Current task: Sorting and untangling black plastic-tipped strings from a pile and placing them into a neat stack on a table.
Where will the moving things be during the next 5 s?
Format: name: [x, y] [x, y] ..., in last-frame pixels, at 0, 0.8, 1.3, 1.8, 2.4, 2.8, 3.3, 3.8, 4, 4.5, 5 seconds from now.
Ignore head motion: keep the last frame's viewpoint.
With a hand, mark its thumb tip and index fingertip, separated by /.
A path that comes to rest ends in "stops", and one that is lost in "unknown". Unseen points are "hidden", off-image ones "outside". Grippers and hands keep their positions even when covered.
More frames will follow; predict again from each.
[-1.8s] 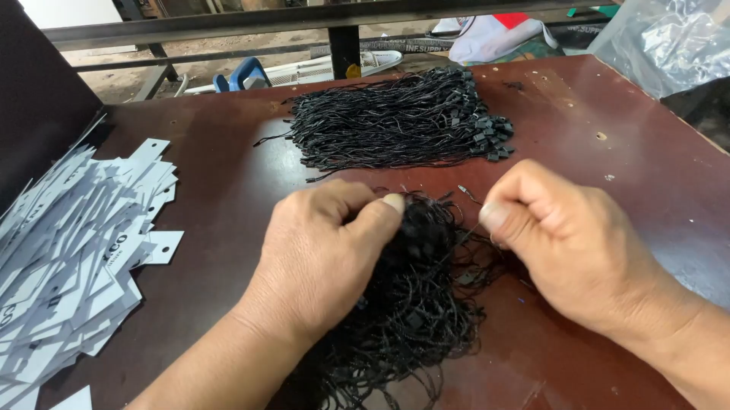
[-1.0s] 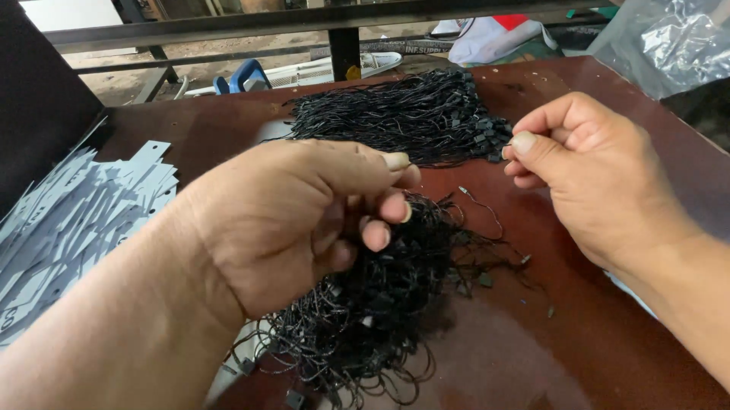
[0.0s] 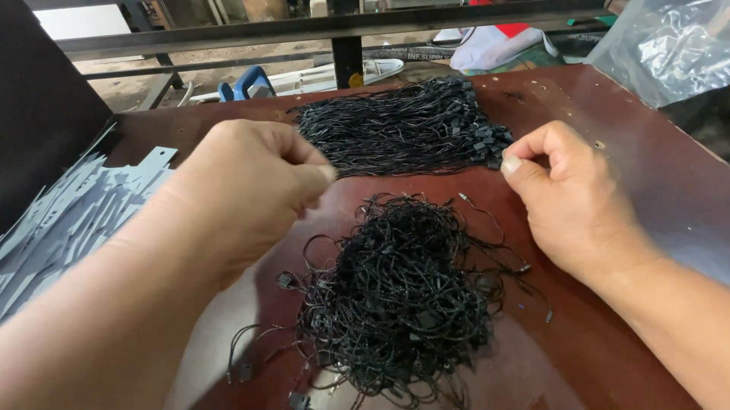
tangled pile of black strings: [394, 296] [394, 296] [394, 296] [420, 304] [417, 297] [406, 292] [410, 291] [439, 300] [442, 311] [419, 295] [412, 292]
black plastic-tipped string: [416, 171] [406, 133] [407, 129] hidden hidden hidden hidden hidden hidden hidden hidden
black plastic-tipped string: hidden hidden hidden hidden hidden hidden [432, 193] [464, 199] [471, 188] [442, 202] [457, 185]
left hand: [320, 179]/[326, 200] [318, 144]/[317, 157] [313, 144]/[315, 154] [413, 231]/[394, 237] [374, 254]/[358, 255] [380, 178]/[377, 170] [378, 206]/[383, 204] [398, 236]/[416, 251] [472, 228]/[445, 237] [383, 219]/[380, 247] [443, 199]/[434, 231]
right hand: [516, 160]/[514, 170] [498, 116]/[493, 122] [505, 114]/[498, 111] [458, 241]/[465, 242] [477, 214]/[477, 222] [455, 200]/[449, 190] [447, 188]/[450, 190] [472, 181]/[464, 184] [469, 162]/[468, 158] [482, 194]/[468, 187] [477, 184]/[475, 172]

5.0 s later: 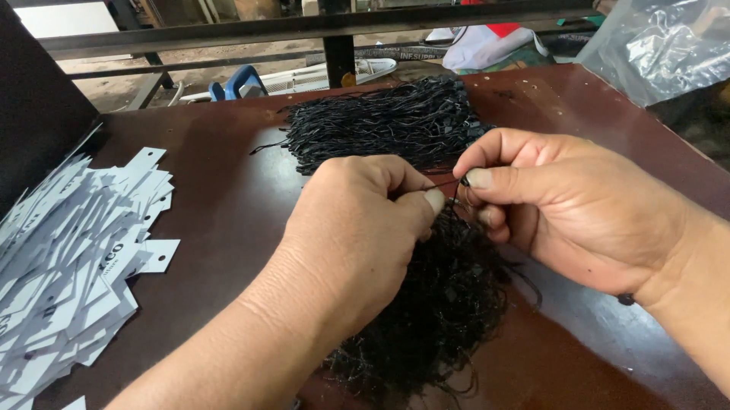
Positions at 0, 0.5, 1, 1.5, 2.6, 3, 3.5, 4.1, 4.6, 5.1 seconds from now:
black plastic-tipped string: [449, 184] [438, 180] [428, 156] [411, 152] [395, 132] [400, 139] [400, 139] [410, 113] [371, 116] [392, 100]
left hand: [435, 199]/[427, 231] [431, 171]/[439, 200] [373, 137]/[381, 161] [313, 157]/[307, 187] [295, 111]/[275, 137] [298, 133]/[293, 145] [295, 96]/[284, 116] [401, 56]/[405, 83] [209, 46]/[229, 59] [350, 37]/[328, 87]
right hand: [470, 184]/[467, 172] [435, 186]/[409, 177] [483, 176]/[468, 175] [510, 147]/[515, 146] [506, 150]/[500, 167] [509, 144]/[511, 140] [517, 166]/[498, 173] [453, 172]/[432, 92] [502, 170]/[488, 183] [402, 136]/[391, 155]

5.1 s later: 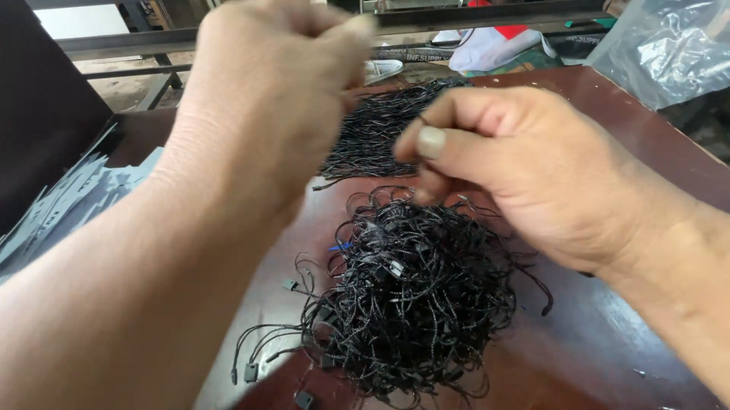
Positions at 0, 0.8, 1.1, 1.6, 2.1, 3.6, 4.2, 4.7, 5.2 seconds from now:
tangled pile of black strings: [411, 294] [411, 294] [411, 294] [411, 294] [411, 294] [426, 293] [414, 295] [423, 298] [414, 291]
black plastic-tipped string: [405, 100] [414, 140] [409, 128] [406, 130] hidden hidden hidden hidden hidden
black plastic-tipped string: hidden hidden hidden hidden hidden hidden [419, 164] [446, 157] [467, 156]
left hand: [364, 37]/[343, 87] [319, 147]/[310, 167] [314, 141]/[315, 156] [315, 145]/[318, 154] [401, 214]/[391, 209] [362, 210]/[360, 229] [415, 140]/[405, 183] [435, 192]/[425, 204] [409, 206]/[403, 215]
right hand: [414, 135]/[401, 154] [514, 130]/[517, 131] [507, 109]/[504, 116] [499, 115]/[496, 117] [470, 258]/[454, 228] [492, 239]/[488, 229] [416, 171]/[421, 172] [455, 120]/[464, 119] [519, 105]/[518, 96]

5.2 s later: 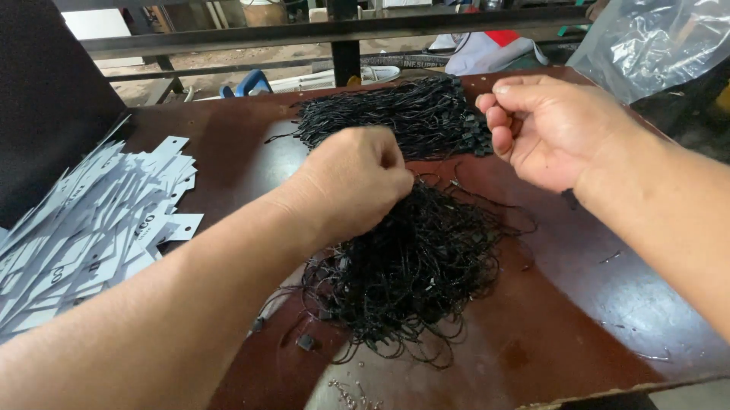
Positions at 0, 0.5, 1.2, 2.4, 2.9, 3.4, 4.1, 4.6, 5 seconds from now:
tangled pile of black strings: [405, 262] [406, 261] [406, 261] [406, 261] [411, 270] [398, 259] [394, 259] [404, 259] [417, 283]
black plastic-tipped string: [451, 137] [444, 96] [397, 126] [399, 123] hidden hidden hidden hidden hidden
black plastic-tipped string: hidden hidden hidden hidden hidden hidden [458, 200] [472, 193] [463, 163]
left hand: [398, 178]/[394, 188] [378, 123]/[369, 137] [312, 136]/[311, 147] [306, 139]/[310, 136] [390, 195]/[381, 200] [347, 175]/[356, 178] [360, 171]/[361, 190] [363, 167]/[364, 179] [474, 183]/[455, 118]
right hand: [498, 93]/[496, 85] [514, 68]/[520, 62] [476, 116]/[479, 111] [488, 114]/[482, 104] [451, 205]/[448, 208] [456, 236]/[457, 241] [469, 205]/[466, 198] [486, 181]/[477, 182] [460, 146]/[456, 147]

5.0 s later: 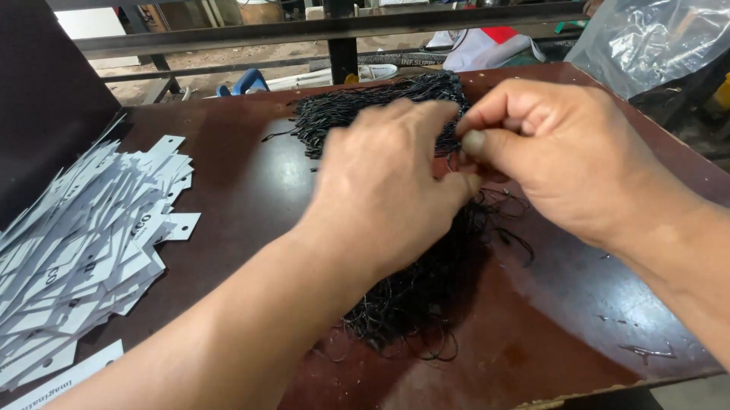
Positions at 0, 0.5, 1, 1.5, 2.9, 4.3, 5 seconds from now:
tangled pile of black strings: [416, 279] [394, 257] [377, 262] [383, 260] [383, 260] [405, 252] [409, 252]
black plastic-tipped string: [462, 157] [466, 101] [458, 153] [470, 149] [393, 113] hidden hidden
left hand: [474, 177]/[453, 112] [415, 109]/[407, 125] [380, 181]/[389, 189] [407, 175]/[404, 185] [296, 129]/[303, 141] [373, 182]/[371, 193] [371, 180]/[371, 194]
right hand: [459, 140]/[455, 141] [521, 97]/[526, 102] [524, 132]/[525, 133] [531, 136]/[531, 123] [475, 100]/[473, 95] [498, 161]/[492, 176] [557, 148]/[549, 161]

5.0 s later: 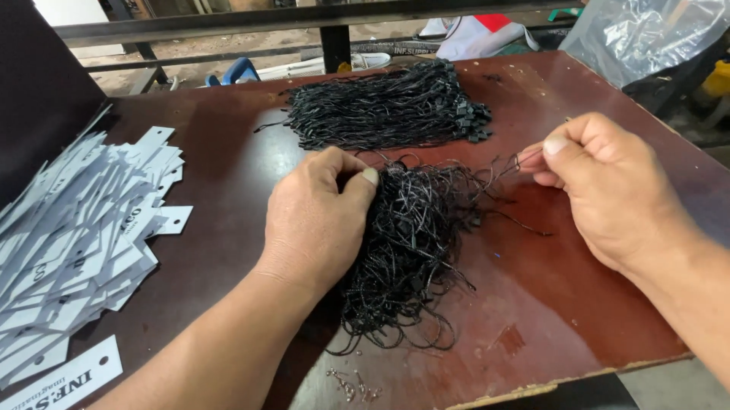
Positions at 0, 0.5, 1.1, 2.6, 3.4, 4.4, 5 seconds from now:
tangled pile of black strings: [405, 245] [404, 258] [383, 250] [411, 249] [421, 279] [394, 265] [392, 254]
black plastic-tipped string: [508, 169] [474, 138] [458, 122] [447, 133] [449, 157] [480, 75] [414, 94]
left hand: [366, 173]/[366, 187] [440, 133]/[401, 91] [388, 105]/[387, 126] [418, 134]/[411, 129] [424, 177]/[428, 188] [434, 124]/[425, 151] [324, 111]/[321, 124]
right hand: [552, 140]/[544, 153] [505, 102]/[495, 84] [516, 119]/[520, 134] [468, 145]/[460, 117] [435, 162]/[445, 148] [524, 29]/[519, 29] [498, 81]/[497, 82]

